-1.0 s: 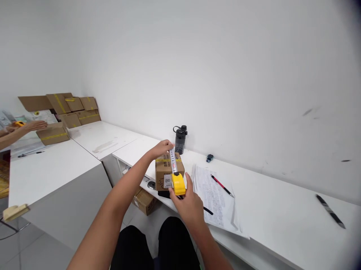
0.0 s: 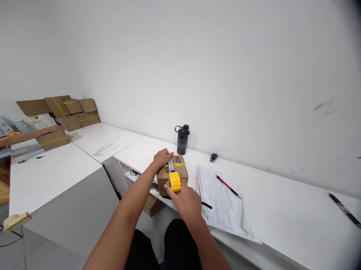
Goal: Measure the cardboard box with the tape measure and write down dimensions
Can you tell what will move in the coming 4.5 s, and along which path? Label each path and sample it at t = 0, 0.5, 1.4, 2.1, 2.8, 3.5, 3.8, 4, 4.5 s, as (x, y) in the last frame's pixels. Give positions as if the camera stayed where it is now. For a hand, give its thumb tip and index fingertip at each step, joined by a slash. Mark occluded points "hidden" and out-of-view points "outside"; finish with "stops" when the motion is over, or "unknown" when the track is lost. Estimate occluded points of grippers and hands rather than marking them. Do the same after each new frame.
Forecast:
yellow tape measure: (175, 181) (187, 178) (205, 174) (193, 170) (199, 162) (201, 176) (199, 218) (206, 215) (256, 255)
red and black pen: (228, 187) (228, 187) (228, 187) (228, 187) (228, 187) (228, 187) (228, 187) (228, 187) (233, 178)
left hand: (173, 153)/(169, 157) (187, 151)/(183, 157) unknown
right hand: (169, 185)/(179, 183) (182, 183)/(192, 171) (198, 178)/(203, 172) (194, 176)/(194, 167) (199, 167)/(200, 161) (203, 182)/(202, 171) (198, 226)/(197, 209) (213, 231)/(207, 211) (241, 185)/(240, 188)

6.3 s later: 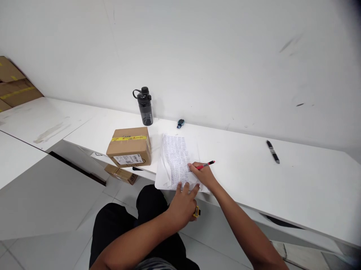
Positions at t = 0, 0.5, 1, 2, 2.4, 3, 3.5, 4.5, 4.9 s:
yellow tape measure: (196, 213) (197, 213) (197, 213) (196, 213) (188, 212) (140, 168) (156, 139) (152, 137) (152, 137)
red and black pen: (203, 166) (201, 165) (199, 165) (187, 167) (141, 186) stops
left hand: (197, 220)/(195, 205) (197, 218)/(195, 203) (196, 218)/(194, 204) (199, 224)/(195, 206) (193, 226)/(192, 213) (123, 176)/(125, 162) (96, 141)/(96, 147) (112, 143)/(111, 148) (112, 143)/(110, 149)
right hand: (189, 164)/(195, 173) (189, 164)/(195, 173) (190, 164)/(197, 173) (190, 164)/(196, 173) (190, 161)/(195, 149) (134, 178)/(139, 165) (155, 141)/(160, 130) (152, 141)/(157, 128) (152, 141)/(156, 132)

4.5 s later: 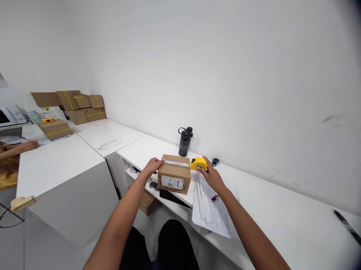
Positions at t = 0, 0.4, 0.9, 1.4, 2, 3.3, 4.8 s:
yellow tape measure: (199, 164) (199, 164) (179, 192) (173, 178) (175, 178) (174, 179) (173, 183)
left hand: (165, 160)/(161, 164) (165, 160)/(160, 164) (175, 148)/(174, 152) (177, 154)/(175, 156) stops
right hand: (199, 167)/(203, 158) (199, 167)/(202, 160) (174, 194)/(186, 181) (168, 179)/(176, 167) (169, 178)/(178, 168) (167, 179)/(178, 170) (167, 183)/(177, 174)

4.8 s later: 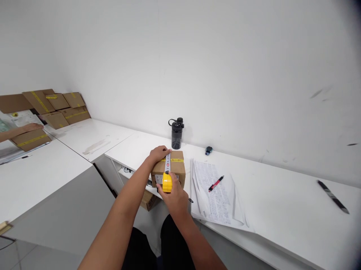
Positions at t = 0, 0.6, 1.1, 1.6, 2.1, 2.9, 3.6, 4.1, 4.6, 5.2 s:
yellow tape measure: (167, 182) (167, 183) (167, 182) (167, 184) (169, 189) (169, 200) (169, 209) (168, 205) (167, 198) (167, 192)
right hand: (160, 184)/(170, 173) (161, 183)/(170, 173) (161, 184)/(169, 173) (162, 185)/(170, 173) (166, 193)/(175, 180) (165, 203)/(166, 201) (163, 212)/(166, 210) (161, 208)/(164, 203) (161, 203)/(163, 200) (161, 201)/(164, 203)

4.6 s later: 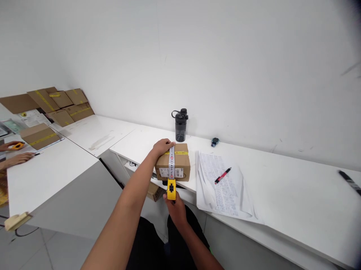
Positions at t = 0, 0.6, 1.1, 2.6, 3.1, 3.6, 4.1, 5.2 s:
yellow tape measure: (171, 190) (171, 184) (171, 176) (165, 162) (170, 156) (172, 169) (163, 178) (160, 172)
right hand: (165, 195)/(168, 192) (165, 193)/(169, 194) (167, 188)/(168, 191) (164, 169)/(172, 157) (172, 169)/(176, 159) (172, 184)/(170, 195) (173, 194)/(164, 200) (166, 179)/(163, 163)

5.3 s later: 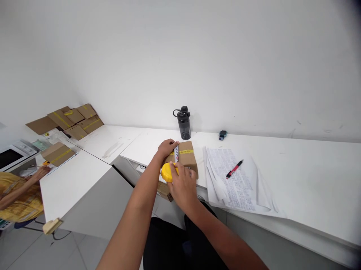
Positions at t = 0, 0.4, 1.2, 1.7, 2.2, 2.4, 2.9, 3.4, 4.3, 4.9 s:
yellow tape measure: (168, 172) (179, 173) (214, 215) (201, 157) (157, 151) (166, 151) (201, 153) (188, 149) (174, 239) (205, 253)
small cardboard box with yellow tape and white labels: (182, 160) (182, 160) (182, 160) (172, 164) (177, 171) (178, 171) (181, 165) (181, 166) (179, 154) (179, 154)
left hand: (178, 142)/(175, 147) (178, 142)/(175, 147) (204, 181)/(199, 171) (166, 173)/(159, 163) (165, 162)/(156, 155) (165, 163)/(158, 156) (166, 161)/(164, 154) (166, 160)/(164, 154) unknown
right hand: (172, 178)/(170, 163) (175, 177)/(183, 164) (206, 219)/(212, 201) (193, 166)/(197, 154) (156, 158)/(157, 152) (163, 158)/(165, 151) (194, 160)/(198, 153) (182, 156)/(186, 147) (170, 263)/(170, 207) unknown

